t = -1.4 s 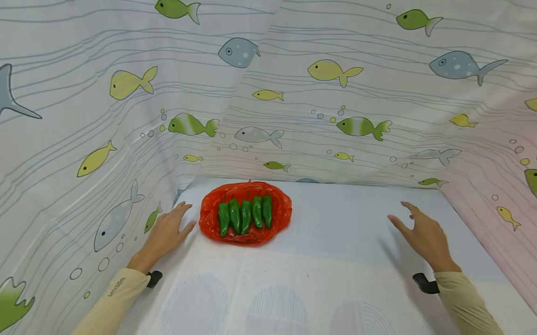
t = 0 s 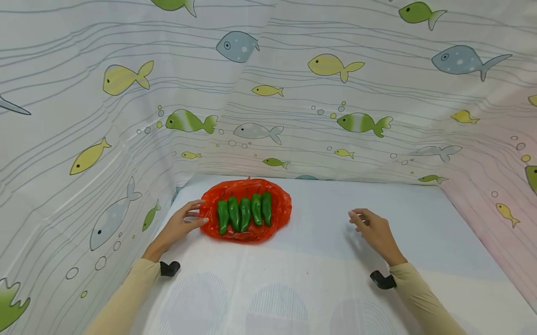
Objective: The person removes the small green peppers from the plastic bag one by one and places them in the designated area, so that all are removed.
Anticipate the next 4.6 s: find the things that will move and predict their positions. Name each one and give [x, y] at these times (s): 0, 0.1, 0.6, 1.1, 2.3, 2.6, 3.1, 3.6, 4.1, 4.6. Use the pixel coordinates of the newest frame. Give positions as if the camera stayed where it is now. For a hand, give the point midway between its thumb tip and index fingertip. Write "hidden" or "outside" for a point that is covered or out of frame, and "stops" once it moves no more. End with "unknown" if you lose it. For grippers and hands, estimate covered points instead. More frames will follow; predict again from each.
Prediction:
right hand: [347, 215] [344, 215] [334, 212] [324, 211] [293, 209] [286, 209] [272, 207] [263, 200] [261, 194] [261, 195]

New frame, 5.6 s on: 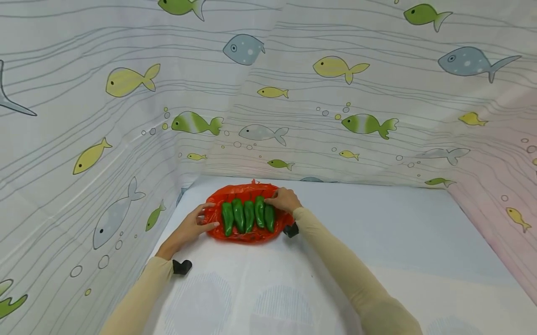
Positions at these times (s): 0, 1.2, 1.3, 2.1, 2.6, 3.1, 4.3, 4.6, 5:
small green pepper: [269, 216] [270, 217] [271, 217] [277, 212] [284, 211] [292, 210] [320, 211] [328, 211] [336, 211]
right hand: [264, 204] [263, 198] [263, 198] [269, 192] [274, 190] [284, 189] [315, 191] [323, 192] [331, 192]

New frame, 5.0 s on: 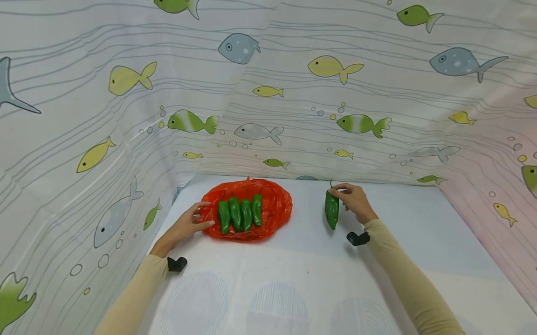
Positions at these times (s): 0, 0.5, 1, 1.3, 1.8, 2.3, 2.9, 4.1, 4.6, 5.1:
right hand: [326, 190] [328, 193] [329, 196] [328, 197] [328, 198] [331, 193] [325, 187] [292, 188] [281, 188] [271, 190]

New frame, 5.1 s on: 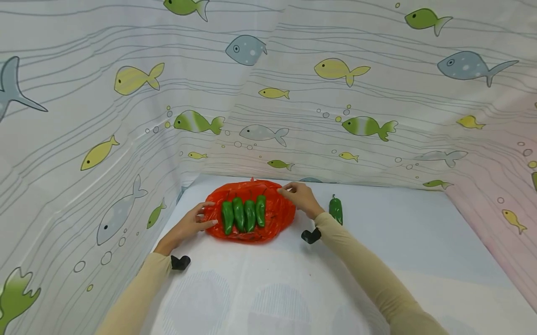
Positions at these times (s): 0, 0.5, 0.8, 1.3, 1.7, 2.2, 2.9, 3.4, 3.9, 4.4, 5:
small green pepper: [261, 211] [261, 211] [261, 211] [260, 213] [260, 214] [263, 215] [266, 216] [266, 216] [267, 213] [271, 210] [284, 207]
right hand: [275, 191] [262, 194] [255, 197] [254, 199] [254, 199] [252, 201] [253, 201] [253, 201] [255, 197] [261, 192] [275, 188]

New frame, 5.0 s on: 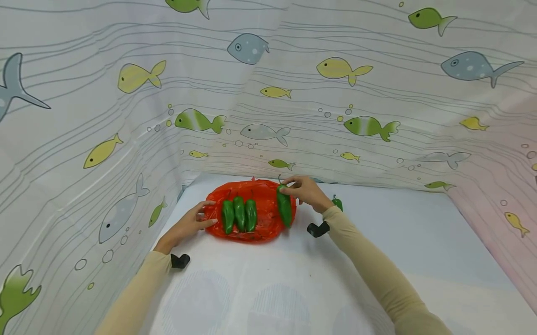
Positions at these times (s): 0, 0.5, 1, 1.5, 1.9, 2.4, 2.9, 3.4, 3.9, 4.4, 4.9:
small green pepper: [284, 207] [296, 207] [311, 207] [327, 208] [340, 211] [352, 212] [358, 215] [358, 218] [352, 218] stops
right hand: [276, 188] [289, 188] [305, 189] [322, 189] [337, 190] [347, 192] [354, 196] [353, 202] stops

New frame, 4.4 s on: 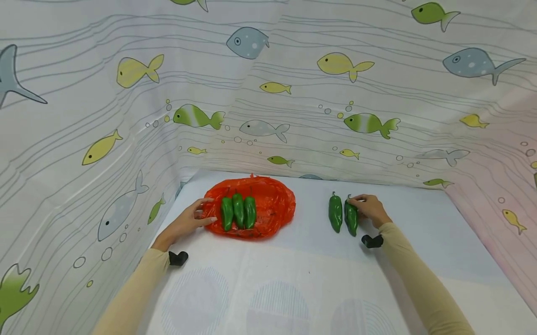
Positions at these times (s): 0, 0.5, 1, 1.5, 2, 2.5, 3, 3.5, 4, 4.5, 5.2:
right hand: [347, 201] [350, 199] [353, 194] [342, 190] [325, 190] [311, 191] [292, 193] [273, 197] [258, 199] [248, 202] [243, 201]

